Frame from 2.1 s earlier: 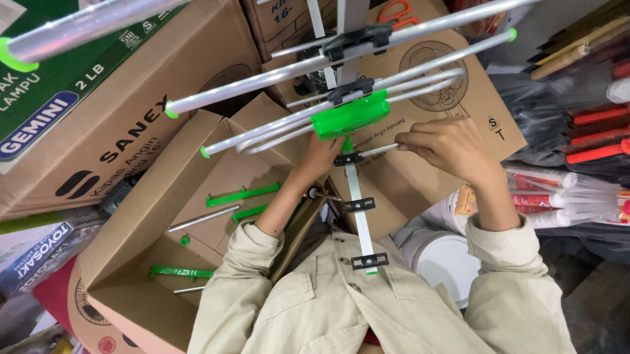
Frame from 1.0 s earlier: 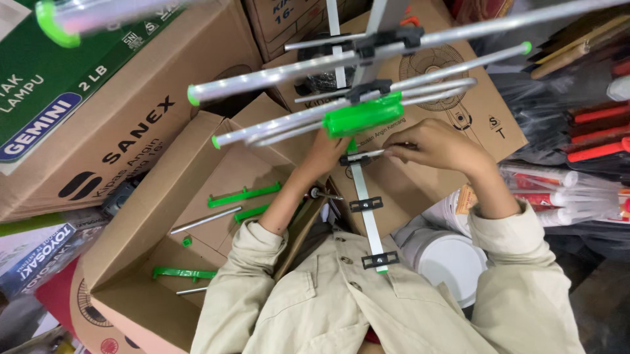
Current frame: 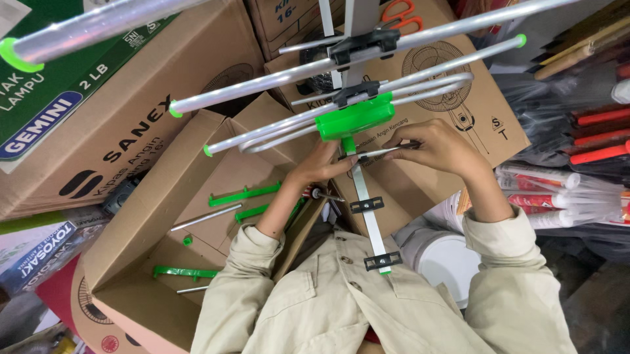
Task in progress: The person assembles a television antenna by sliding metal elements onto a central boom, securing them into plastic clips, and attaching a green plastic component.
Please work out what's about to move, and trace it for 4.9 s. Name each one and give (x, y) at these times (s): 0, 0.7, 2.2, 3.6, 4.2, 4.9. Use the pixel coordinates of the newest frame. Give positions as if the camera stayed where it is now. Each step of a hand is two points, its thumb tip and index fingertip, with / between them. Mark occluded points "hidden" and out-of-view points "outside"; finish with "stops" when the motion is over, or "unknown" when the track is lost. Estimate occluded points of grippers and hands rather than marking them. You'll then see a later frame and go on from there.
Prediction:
left hand: (354, 162)/(352, 120) (340, 160)/(338, 120) (346, 144)/(350, 131) (350, 136)/(352, 125) (356, 140)/(355, 128) (351, 135)/(357, 125)

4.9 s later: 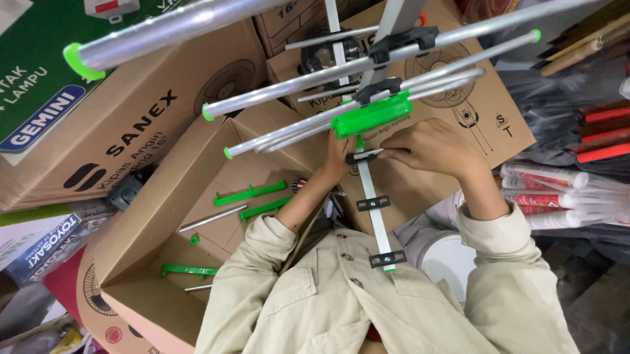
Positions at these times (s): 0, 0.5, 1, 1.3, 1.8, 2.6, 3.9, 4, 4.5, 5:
TV antenna with green housing: (371, 115) (380, 128) (364, 104) (395, 125) (375, 110) (371, 110) (376, 104) (374, 102) (375, 105) (370, 97)
short aluminium rod: (390, 149) (390, 153) (391, 143) (390, 154) (380, 150) (369, 152) (360, 151) stops
left hand: (355, 131)/(360, 121) (359, 139)/(361, 126) (359, 135)/(356, 114) (369, 134)/(374, 117) (357, 125)/(360, 119) (354, 125)/(358, 118) (359, 122)/(363, 111) (357, 119)/(362, 115) (359, 121)/(362, 116) (357, 117)/(360, 109)
right hand: (385, 156)/(385, 149) (386, 162)/(374, 156) (402, 147)/(399, 138) (395, 155)/(385, 150) (395, 153)/(388, 142) (395, 157)/(388, 140) (392, 152)/(390, 141) (391, 152)/(389, 144) (392, 152)/(386, 142) (389, 152)/(384, 146)

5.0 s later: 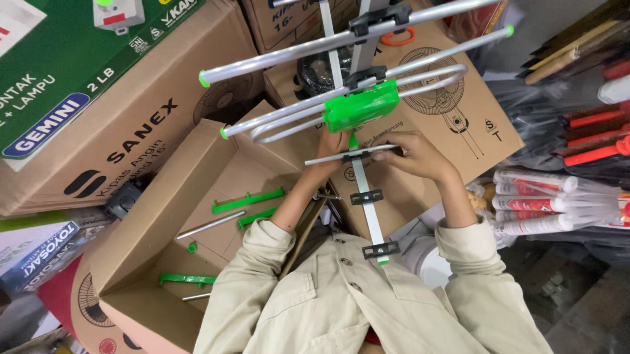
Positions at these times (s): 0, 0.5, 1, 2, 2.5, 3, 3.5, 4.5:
short aluminium rod: (351, 153) (352, 150) (360, 160) (362, 157) (365, 155) (363, 157) (367, 157) (359, 159)
left hand: (349, 124)/(352, 116) (348, 119)/(352, 119) (352, 129)/(357, 124) (339, 131)/(343, 122) (342, 169)/(343, 157) (341, 170)/(344, 157) (348, 169)/(344, 153) (227, 261)/(220, 243)
right hand: (379, 156)/(374, 150) (377, 148)/(376, 149) (386, 151)/(385, 150) (385, 152)/(384, 145) (388, 151)/(388, 147) (395, 152)/(394, 139) (390, 154)/(389, 145) (356, 282)/(360, 276)

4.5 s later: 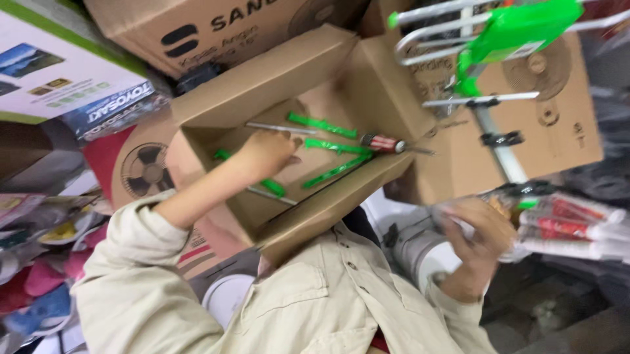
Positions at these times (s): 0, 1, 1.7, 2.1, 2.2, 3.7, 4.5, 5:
TV antenna with green housing: (522, 31) (522, 31) (522, 31) (522, 31) (522, 31) (517, 48) (515, 56) (536, 58)
short aluminium rod: (480, 99) (480, 99) (480, 99) (480, 99) (480, 99) (484, 112) (481, 118) (486, 118)
short aluminium rod: (285, 129) (291, 141) (343, 179) (513, 176) (526, 150) (508, 144) (503, 152) (504, 152)
left hand: (297, 165)/(296, 147) (278, 156)/(281, 150) (318, 179)/(317, 171) (454, 171)/(470, 157) (479, 152)/(504, 133) (480, 159)/(462, 139) (483, 157)/(451, 142) (485, 156)/(451, 143)
right hand: (444, 213)/(452, 208) (301, 144)/(296, 136) (377, 204)/(384, 189) (551, 203)/(571, 190) (563, 165)/(578, 155) (508, 167)/(522, 136) (493, 167)/(526, 152) (494, 166)/(531, 156)

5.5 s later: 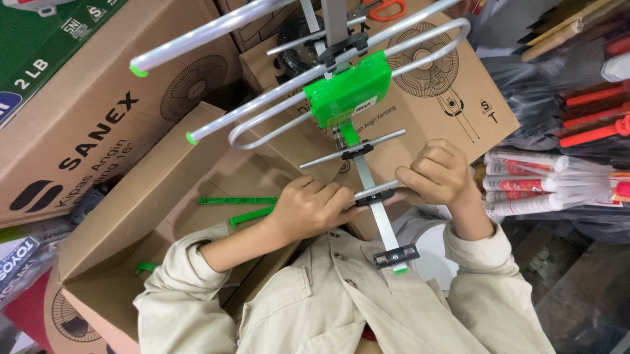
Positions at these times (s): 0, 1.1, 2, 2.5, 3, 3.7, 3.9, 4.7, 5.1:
TV antenna with green housing: (348, 89) (347, 91) (344, 94) (341, 93) (343, 94) (360, 104) (346, 93) stops
short aluminium rod: (376, 190) (432, 183) (456, 173) (448, 171) (429, 180) (425, 191) (426, 177) (431, 173) (433, 175)
left hand: (364, 204)/(335, 201) (331, 169)/(363, 139) (342, 168)/(364, 140) (333, 168)/(366, 137) (333, 168)/(365, 139) (332, 175)/(367, 141) (328, 172)/(363, 136) (336, 169)/(369, 137) (349, 168)/(359, 137)
right hand: (382, 195)/(401, 171) (444, 184)/(449, 160) (475, 172)/(474, 156) (469, 179)/(468, 158) (439, 183)/(440, 169) (441, 191)/(437, 183) (435, 180)/(432, 170) (410, 187)/(402, 180) (406, 195)/(417, 183)

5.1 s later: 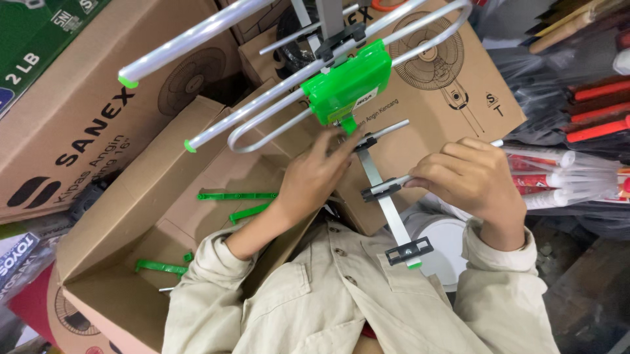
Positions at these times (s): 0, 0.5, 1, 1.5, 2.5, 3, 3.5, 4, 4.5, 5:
TV antenna with green housing: (346, 83) (344, 87) (361, 81) (347, 85) (340, 90) (343, 90) (348, 85) stops
short aluminium rod: (436, 167) (433, 175) (430, 180) (430, 176) (433, 177) (433, 174) (433, 178) (435, 176) (427, 181) (423, 180)
left hand: (351, 161)/(361, 128) (364, 212)/(367, 187) (367, 206)/(370, 184) (358, 197)/(371, 186) (361, 200)/(372, 191) (372, 214)/(386, 166) (373, 180)/(372, 175) (344, 193)/(376, 172) (361, 124)/(354, 107) (354, 109)/(356, 113)
right hand: (408, 188)/(420, 176) (415, 191)/(413, 180) (416, 189)/(414, 179) (410, 191)/(412, 176) (411, 194)/(416, 175) (428, 184)/(429, 166) (424, 186)/(425, 172) (427, 184)/(426, 170) (418, 191)/(419, 174) (415, 188)/(417, 172)

